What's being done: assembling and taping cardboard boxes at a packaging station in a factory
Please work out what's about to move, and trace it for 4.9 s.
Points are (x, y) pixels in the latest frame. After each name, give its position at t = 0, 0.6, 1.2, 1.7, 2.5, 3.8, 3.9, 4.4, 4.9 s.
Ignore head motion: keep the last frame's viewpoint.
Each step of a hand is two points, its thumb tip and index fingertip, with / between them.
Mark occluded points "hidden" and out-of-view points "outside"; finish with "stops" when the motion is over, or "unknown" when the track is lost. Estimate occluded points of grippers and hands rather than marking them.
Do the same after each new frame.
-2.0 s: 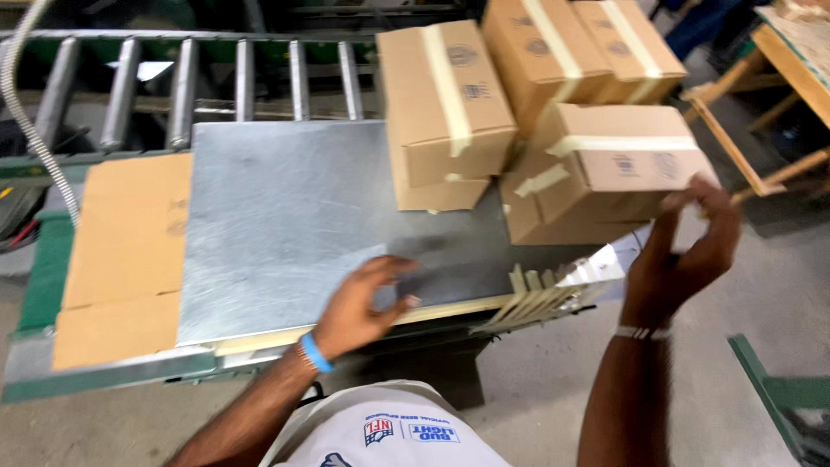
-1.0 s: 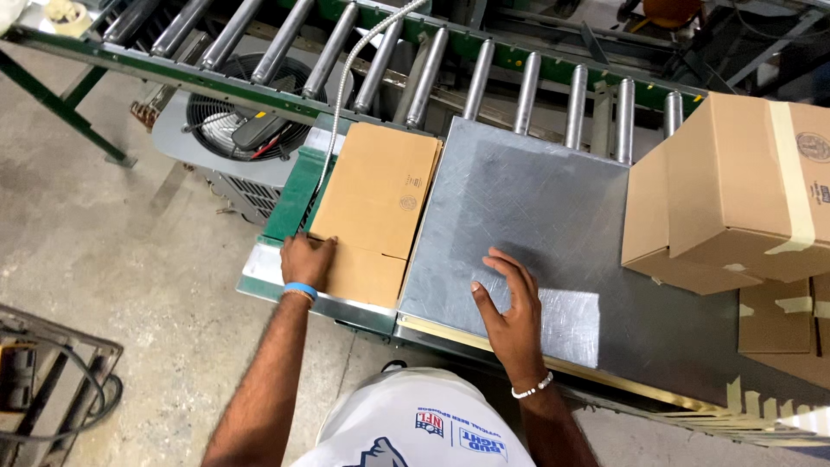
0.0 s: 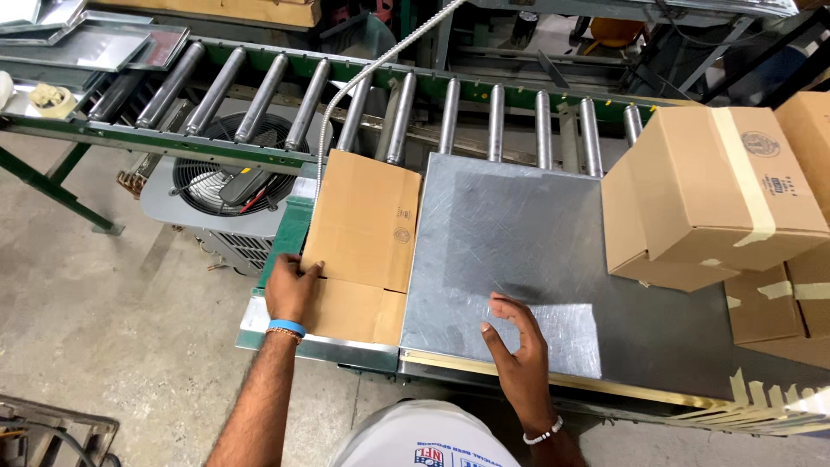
long brown cardboard box: (359, 240) (367, 239) (564, 340) (607, 336) (609, 326) (590, 315) (592, 317) (588, 316) (584, 318)
strip of masking tape: hidden hidden hidden hidden hidden hidden hidden (729, 409) (704, 402)
left hand: (322, 265)/(301, 264) (284, 298)/(269, 261) (504, 333)/(507, 319) (511, 314)/(506, 265) (536, 333)/(517, 276) (513, 306)/(507, 279) (511, 308)/(509, 278) (522, 337)/(510, 278) (520, 337)/(505, 278)
right hand: (486, 324)/(488, 308) (584, 313)/(581, 291) (672, 348)/(663, 331) (709, 329)/(731, 317) (666, 348)/(727, 285) (643, 330)/(669, 313) (661, 327)/(672, 312) (779, 393)/(778, 382) (741, 380)/(730, 354)

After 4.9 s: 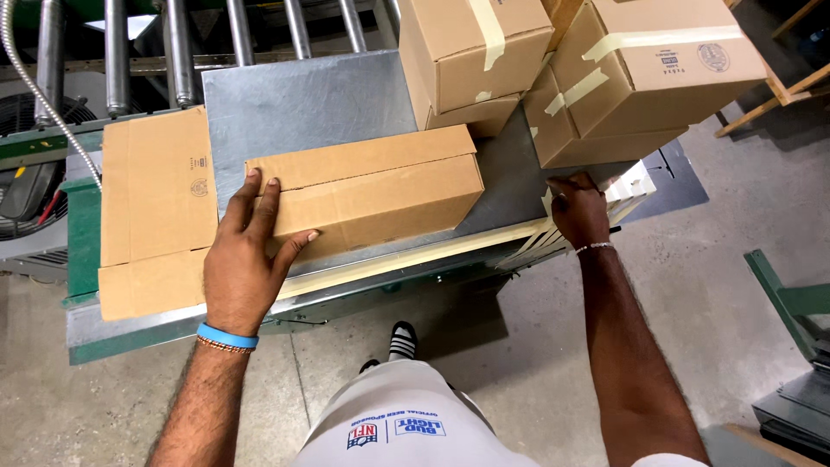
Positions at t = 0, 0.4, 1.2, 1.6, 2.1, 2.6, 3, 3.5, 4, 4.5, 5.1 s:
strip of masking tape: (539, 228) (540, 226) (541, 223) (542, 228) (541, 226) (542, 226) (541, 226) (541, 226) (539, 252) (547, 326) (424, 323)
right hand: (560, 199)/(549, 181) (559, 199)/(549, 182) (560, 200)/(550, 183) (559, 199)/(552, 183) (562, 200)/(551, 182) (557, 191)/(550, 184) (550, 188)/(553, 185) (554, 191)/(559, 188) (585, 246)/(580, 244) (584, 335)/(577, 333) (431, 282)/(440, 280)

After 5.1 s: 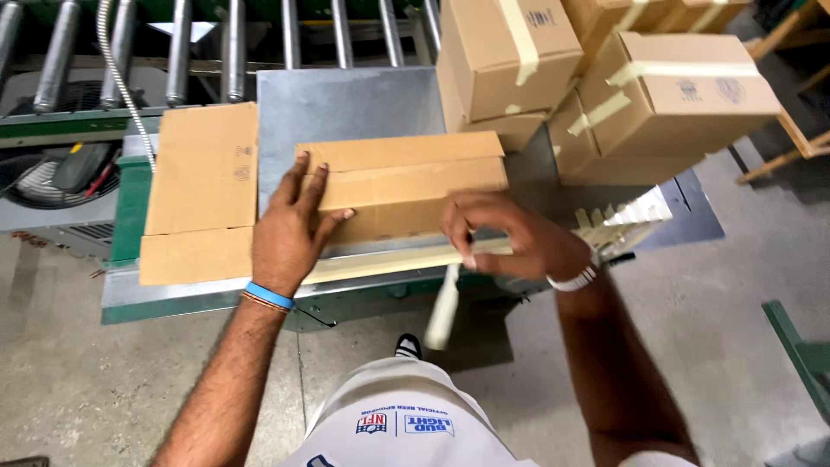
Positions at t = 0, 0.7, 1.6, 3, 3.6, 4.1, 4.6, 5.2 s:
strip of masking tape: (445, 304) (432, 197) (412, 180) (387, 146) (396, 152) (393, 151) (403, 134) (403, 128)
left hand: (354, 211)/(327, 165) (372, 213)/(334, 166) (359, 248)/(343, 209) (293, 175)/(294, 172) (293, 170)/(292, 169) (286, 164)/(287, 167) (318, 156)/(307, 157) (324, 163)/(311, 159)
right hand: (456, 263)/(464, 263) (447, 141)/(446, 143) (479, 114)/(475, 119) (486, 115)/(496, 111) (517, 113)/(518, 115) (512, 115)/(520, 121) (504, 114)/(518, 118) (483, 119)/(497, 121)

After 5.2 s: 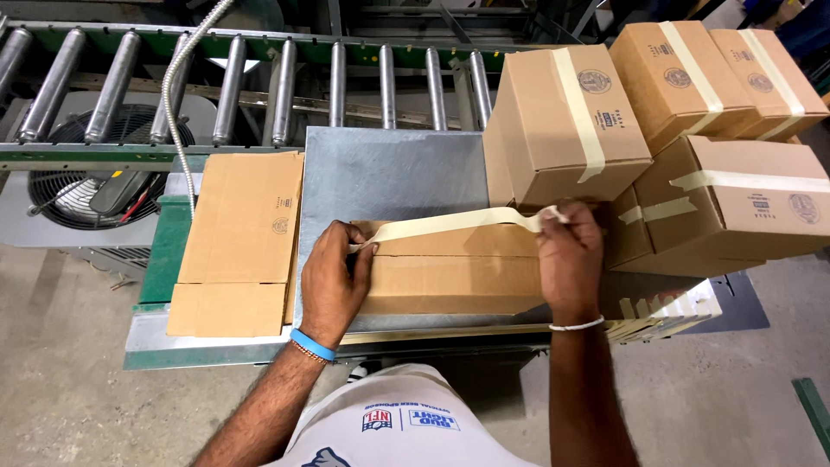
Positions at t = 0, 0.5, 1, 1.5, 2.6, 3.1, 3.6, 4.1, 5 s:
strip of masking tape: (456, 219) (454, 221) (436, 221) (420, 241) (439, 247) (445, 245) (459, 248) (451, 255) (449, 256)
left hand: (372, 247)/(360, 245) (368, 246)/(355, 245) (366, 245)/(349, 240) (315, 239)/(312, 241) (340, 245)/(336, 254) (369, 261)/(367, 226) (376, 273)/(376, 240) stops
right hand: (540, 215)/(556, 221) (549, 212)/(564, 223) (519, 218)/(541, 226) (534, 214)/(550, 220) (541, 216)/(556, 223) (549, 215)/(564, 225) (583, 240)/(597, 254) (564, 249)/(576, 263) (555, 255)/(560, 269)

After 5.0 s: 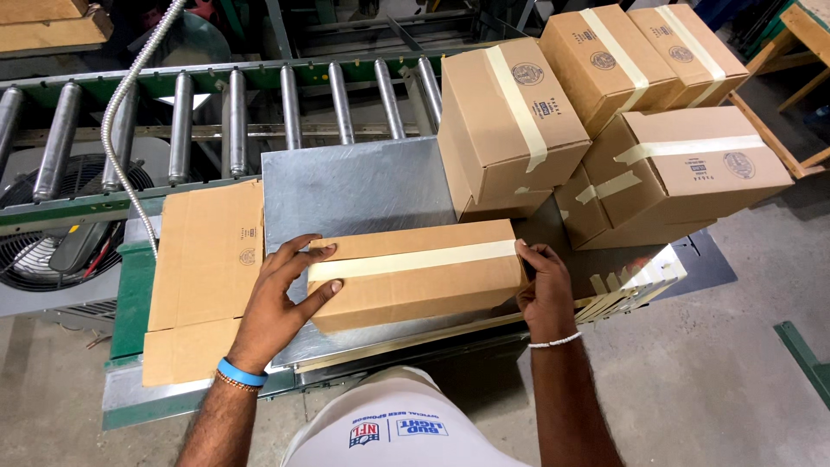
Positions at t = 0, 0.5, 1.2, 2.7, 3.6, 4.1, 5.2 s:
long brown cardboard box: (415, 274) (413, 272) (408, 271) (419, 271) (418, 265) (396, 298) (390, 279)
strip of masking tape: (415, 259) (414, 258) (410, 258) (408, 256) (411, 250) (397, 345) hidden
left hand: (339, 287)/(336, 249) (343, 286)/(337, 251) (339, 289)/(328, 248) (349, 305)/(332, 241) (320, 252)/(312, 230) (216, 316)/(285, 301) (353, 314)/(316, 277)
right hand: (518, 242)/(526, 255) (515, 239)/(503, 247) (535, 232)/(543, 245) (483, 258)/(496, 227) (507, 223)/(516, 260) (543, 262)/(509, 279) (457, 276)/(464, 251)

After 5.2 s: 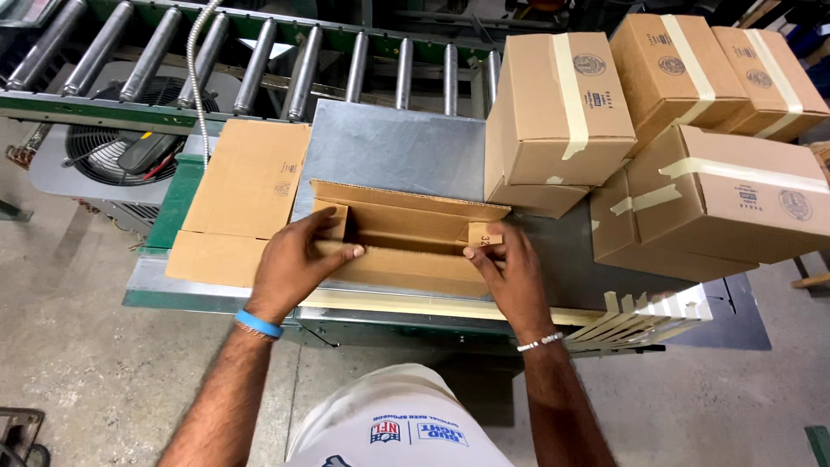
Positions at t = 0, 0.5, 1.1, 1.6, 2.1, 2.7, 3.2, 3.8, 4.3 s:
strip of masking tape: (594, 324) (594, 324) (594, 324) (594, 324) (602, 324) (602, 330) (602, 331) (587, 351) (575, 421)
left hand: (363, 255)/(338, 216) (347, 240)/(339, 192) (343, 251)/(345, 222) (337, 249)/(340, 220) stops
right hand: (469, 248)/(483, 229) (468, 246)/(489, 216) (505, 279)/(503, 266) (625, 309)/(631, 284) (620, 300)/(613, 291) (612, 315)/(617, 306) (615, 298)/(609, 290) (631, 365)/(625, 362) (607, 462)/(600, 459)

